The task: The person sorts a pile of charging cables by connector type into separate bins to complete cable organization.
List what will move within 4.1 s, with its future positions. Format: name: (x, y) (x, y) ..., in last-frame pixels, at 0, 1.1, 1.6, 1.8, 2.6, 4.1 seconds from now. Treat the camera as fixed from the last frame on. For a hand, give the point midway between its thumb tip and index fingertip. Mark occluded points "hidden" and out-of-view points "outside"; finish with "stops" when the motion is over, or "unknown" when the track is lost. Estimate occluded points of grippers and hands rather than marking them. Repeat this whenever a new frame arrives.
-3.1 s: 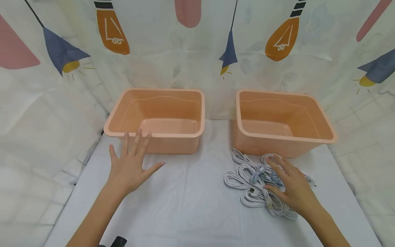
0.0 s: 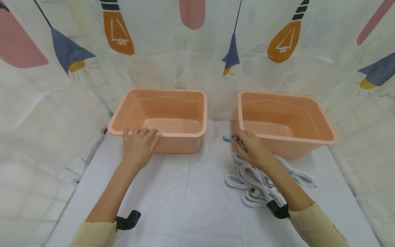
small coiled light blue cable: (231, 139) (215, 120) (206, 113) (203, 111) (192, 108) (172, 129)
right hand: (228, 141) (211, 122) (202, 114) (199, 112) (187, 108) (197, 114)

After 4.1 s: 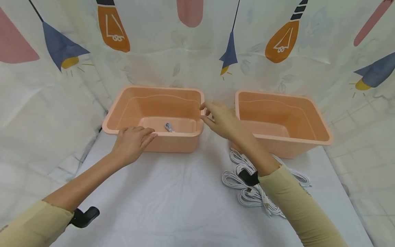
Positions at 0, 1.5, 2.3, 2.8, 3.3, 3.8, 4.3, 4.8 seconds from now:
small coiled light blue cable with black tie: (282, 176) (282, 176) (282, 176) (282, 176) (275, 177) (276, 176) (275, 171) (265, 165)
right hand: (194, 113) (250, 151) (266, 168) (271, 178) (269, 179) (269, 178) (266, 174) (257, 168)

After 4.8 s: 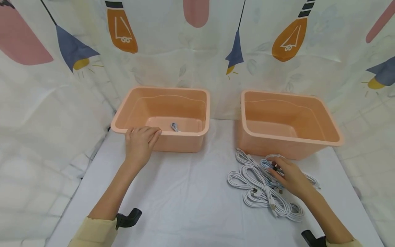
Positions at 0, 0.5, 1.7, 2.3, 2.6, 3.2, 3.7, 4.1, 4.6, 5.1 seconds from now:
small coiled light blue cable with black tie: (270, 165) (261, 160) (238, 141) (230, 133) (223, 126) (209, 114) (198, 107) (191, 104) (184, 101) (198, 129)
right hand: (263, 168) (255, 164) (232, 144) (222, 134) (215, 126) (200, 115) (189, 107) (182, 105) (175, 101) (180, 103)

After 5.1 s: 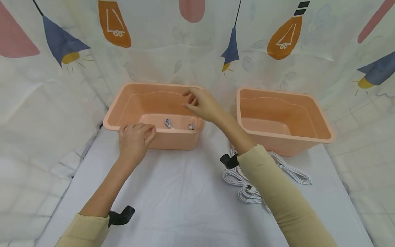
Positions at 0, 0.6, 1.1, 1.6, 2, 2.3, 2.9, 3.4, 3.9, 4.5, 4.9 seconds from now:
small coiled light blue cable with grey tie: (271, 180) (271, 180) (271, 180) (271, 180) (271, 180) (271, 180) (271, 180) (271, 180) (272, 180) (271, 176) (269, 172)
right hand: (175, 100) (192, 112) (204, 121) (220, 134) (231, 144) (237, 153) (251, 167) (260, 179) (262, 180) (261, 177) (259, 173)

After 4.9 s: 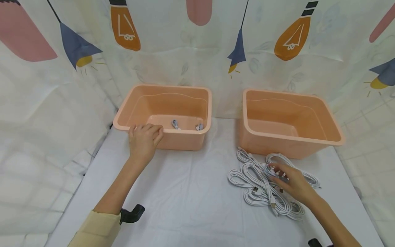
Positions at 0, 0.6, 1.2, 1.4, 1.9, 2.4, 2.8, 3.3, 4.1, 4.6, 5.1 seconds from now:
small coiled light blue cable with grey tie: (276, 173) (270, 166) (257, 153) (251, 147) (240, 134) (229, 121) (220, 111) (209, 102) (192, 93) (187, 88) (188, 124)
right hand: (266, 174) (260, 167) (249, 155) (243, 149) (231, 133) (219, 119) (211, 110) (201, 101) (184, 91) (178, 87) (180, 86)

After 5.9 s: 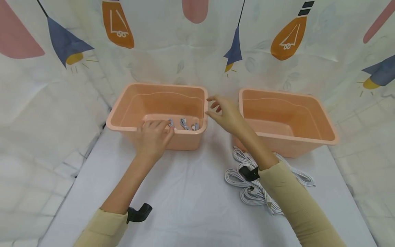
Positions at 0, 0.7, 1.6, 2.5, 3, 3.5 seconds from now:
left hand: (163, 126) (185, 123) (226, 128) (250, 134) stops
right hand: (201, 105) (218, 123) (249, 152) (257, 179) (254, 184) (255, 184)

